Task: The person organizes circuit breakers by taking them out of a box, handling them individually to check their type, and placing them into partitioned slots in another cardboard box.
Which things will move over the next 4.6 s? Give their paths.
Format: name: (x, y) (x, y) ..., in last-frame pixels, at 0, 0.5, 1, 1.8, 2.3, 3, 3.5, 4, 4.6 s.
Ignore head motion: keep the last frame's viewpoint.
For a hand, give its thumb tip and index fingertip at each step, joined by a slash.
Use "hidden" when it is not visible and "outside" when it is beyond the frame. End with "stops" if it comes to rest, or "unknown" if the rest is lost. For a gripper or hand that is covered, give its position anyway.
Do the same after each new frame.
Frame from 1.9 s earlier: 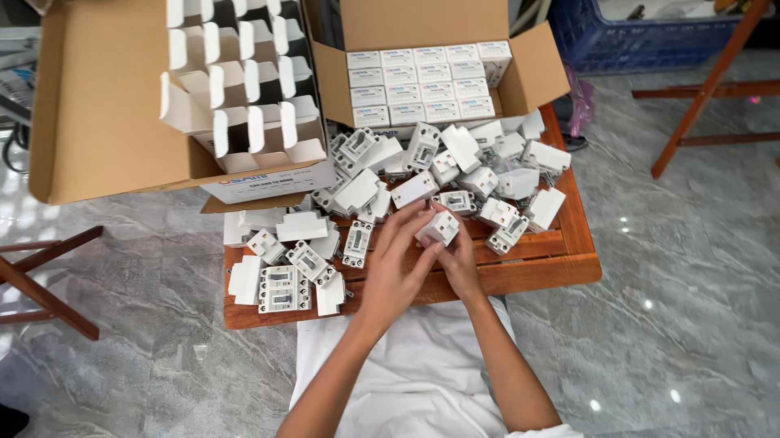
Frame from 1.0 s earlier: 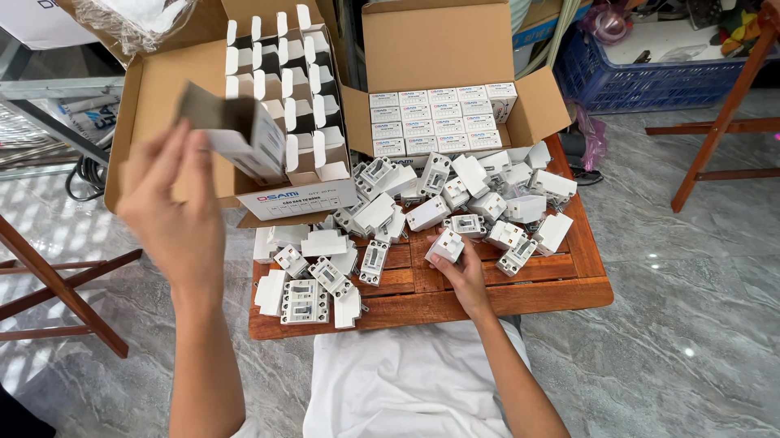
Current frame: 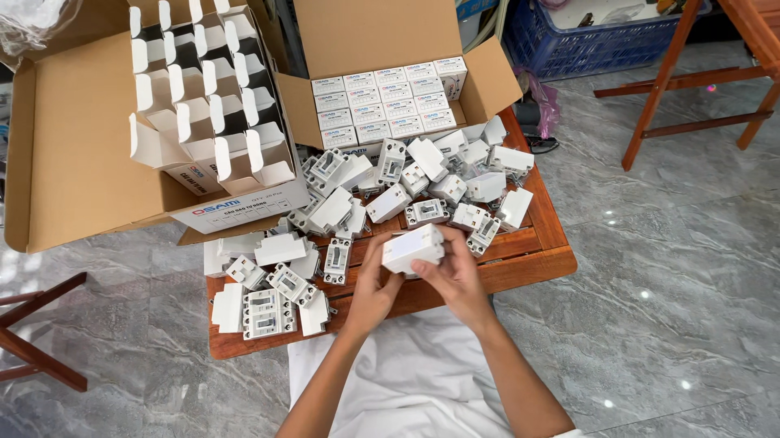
white circuit breaker: (412, 248) (412, 259) (410, 262) (401, 270) stops
small clear bag of screws: hidden (425, 228) (425, 228) (427, 232) (428, 234) (425, 234) (429, 234) (424, 249) (417, 270)
left hand: (401, 272)/(404, 239) (409, 283)/(403, 242) (410, 280)/(405, 252) (406, 284)/(403, 257) (406, 285)/(393, 254) (403, 289)/(391, 256) (402, 290)/(390, 257) (402, 290)/(391, 259) (398, 288)/(398, 267)
right hand: (417, 266)/(429, 232) (413, 279)/(410, 247) (416, 277)/(410, 249) (416, 282)/(420, 270) (435, 242)/(445, 227) (427, 248)/(427, 246) (438, 238)/(433, 236) (417, 264)/(421, 269) (428, 271)/(424, 250)

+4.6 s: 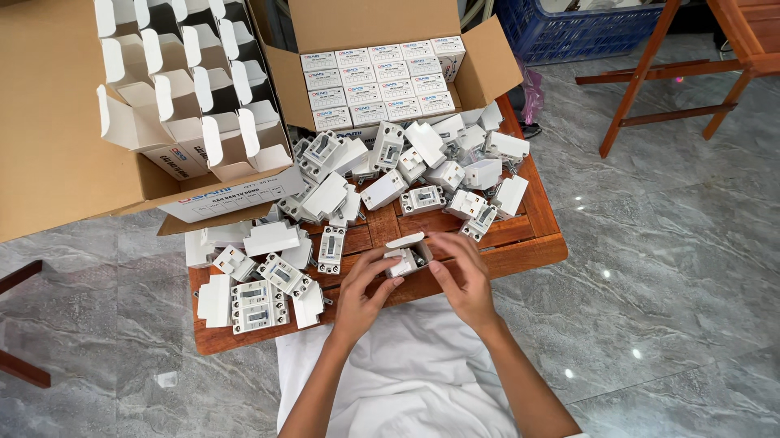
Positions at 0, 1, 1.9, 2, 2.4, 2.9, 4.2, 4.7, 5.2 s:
small white product box: (407, 257) (400, 254) (401, 257) (401, 257) (401, 257) (402, 257) (468, 48) (455, 53) (452, 62)
left hand: (398, 277)/(399, 256) (391, 273)/(387, 248) (399, 270)/(395, 255) (400, 271)/(395, 253) (394, 275)/(399, 250) (396, 271)/(400, 246) (396, 98)/(388, 86) (395, 106)/(389, 91) (389, 104)/(385, 90)
right hand: (432, 261)/(428, 239) (409, 255)/(402, 247) (410, 261)/(405, 254) (410, 262)/(405, 255) (413, 262)/(405, 256) (410, 276)/(404, 259) (461, 49)/(474, 17) (444, 60)/(464, 37) (443, 73)/(450, 61)

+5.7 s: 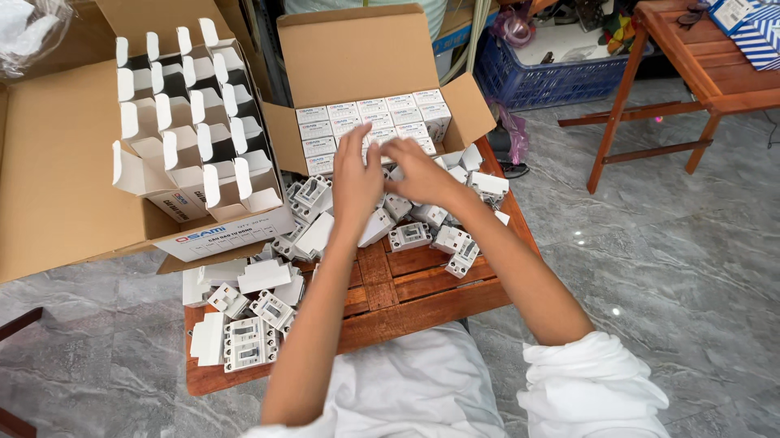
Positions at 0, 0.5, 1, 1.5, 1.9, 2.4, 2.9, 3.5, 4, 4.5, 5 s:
white circuit breaker: (377, 189) (380, 196) (383, 195) (381, 237) (383, 244) (379, 245) (380, 248) (385, 254) (385, 255) (381, 254) (378, 253)
left hand: (373, 146)/(370, 125) (381, 245)/(376, 226) (379, 229)/(356, 199) (367, 241)/(367, 225) (365, 242)/(370, 228) (362, 240)/(371, 225) (364, 243)/(370, 227) (369, 243)/(375, 225) (369, 246)/(378, 230) (365, 245)/(374, 226) (361, 246)/(372, 229)
right hand: (377, 183)/(374, 154) (376, 204)/(370, 176) (380, 200)/(389, 172) (392, 259)/(393, 231) (388, 263)/(394, 234) (388, 263)/(391, 232) (383, 268)/(391, 231) (380, 270)/(390, 227) (385, 252)/(383, 238) (407, 251)/(395, 247) (405, 254)/(394, 248)

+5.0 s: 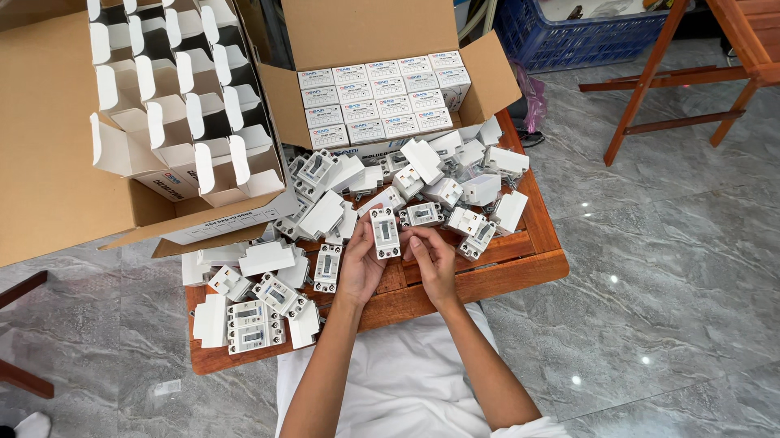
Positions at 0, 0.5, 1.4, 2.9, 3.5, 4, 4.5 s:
right hand: (415, 236)/(403, 229) (415, 236)/(406, 223) (382, 255)/(394, 248) (410, 238)/(409, 219) (407, 240)/(408, 220) (411, 238)/(410, 219) (404, 236)/(405, 216)

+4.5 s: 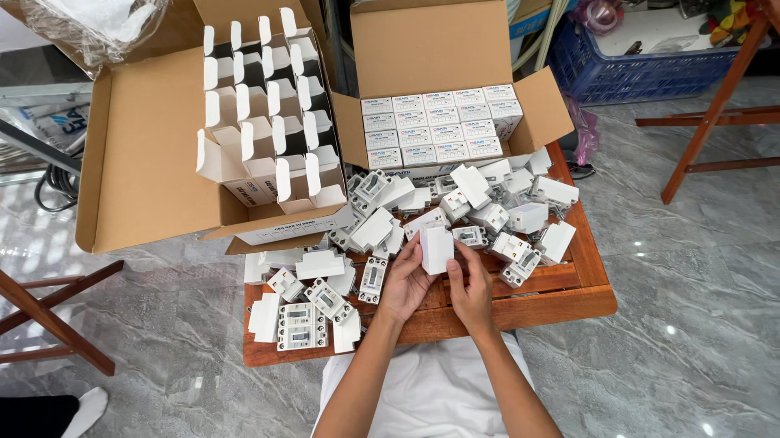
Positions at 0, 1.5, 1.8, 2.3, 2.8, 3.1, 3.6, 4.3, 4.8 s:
white circuit breaker: (436, 249) (435, 250) (433, 249) (434, 249) (438, 245) (446, 241) (437, 247) (455, 253) (454, 263)
left hand: (419, 246)/(423, 230) (422, 243)/(426, 229) (418, 242)/(426, 230) (419, 244)/(425, 229) (422, 243)/(430, 229) (429, 250)/(429, 226) (421, 249)/(426, 229) (455, 280)/(446, 238) (455, 283)/(447, 242)
right hand: (453, 258)/(455, 239) (439, 273)/(450, 234) (443, 270)/(448, 238) (445, 267)/(447, 240) (460, 265)/(457, 238) (471, 260)/(462, 233) (452, 266)/(456, 239) (476, 253)/(469, 232) (474, 253)/(465, 244)

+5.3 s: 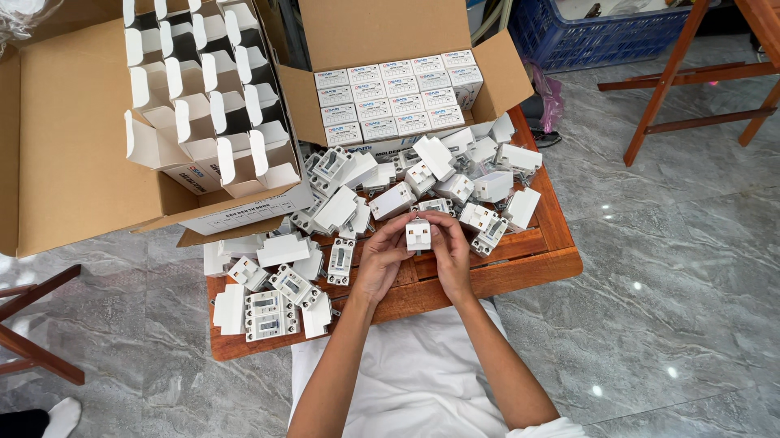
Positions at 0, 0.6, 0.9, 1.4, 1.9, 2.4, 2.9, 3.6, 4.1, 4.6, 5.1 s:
white circuit breaker: (418, 236) (414, 226) (412, 230) (410, 230) (415, 230) (427, 230) (425, 232) (422, 232) (426, 229) (434, 224) (463, 231)
small white product box: (240, 168) (240, 168) (240, 168) (240, 168) (240, 168) (240, 168) (240, 168) (230, 168) (276, 183) (397, 228) (416, 246)
left hand: (417, 256)/(409, 218) (411, 235)/(399, 199) (399, 229)/(397, 204) (395, 226)/(400, 213) (401, 226)/(404, 216) (406, 235)/(405, 208) (283, 166)/(247, 178) (277, 165)/(239, 214) (269, 234)/(221, 192) (384, 240)/(390, 219) (412, 255)/(414, 230)
right hand: (434, 225)/(427, 217) (431, 231)/(432, 203) (432, 235)/(424, 209) (432, 234)/(423, 216) (438, 229)/(422, 218) (422, 233)/(424, 223) (420, 236)/(427, 224) (415, 237)/(424, 220) (422, 234)/(427, 221) (432, 233)/(435, 223) (462, 234)/(469, 212)

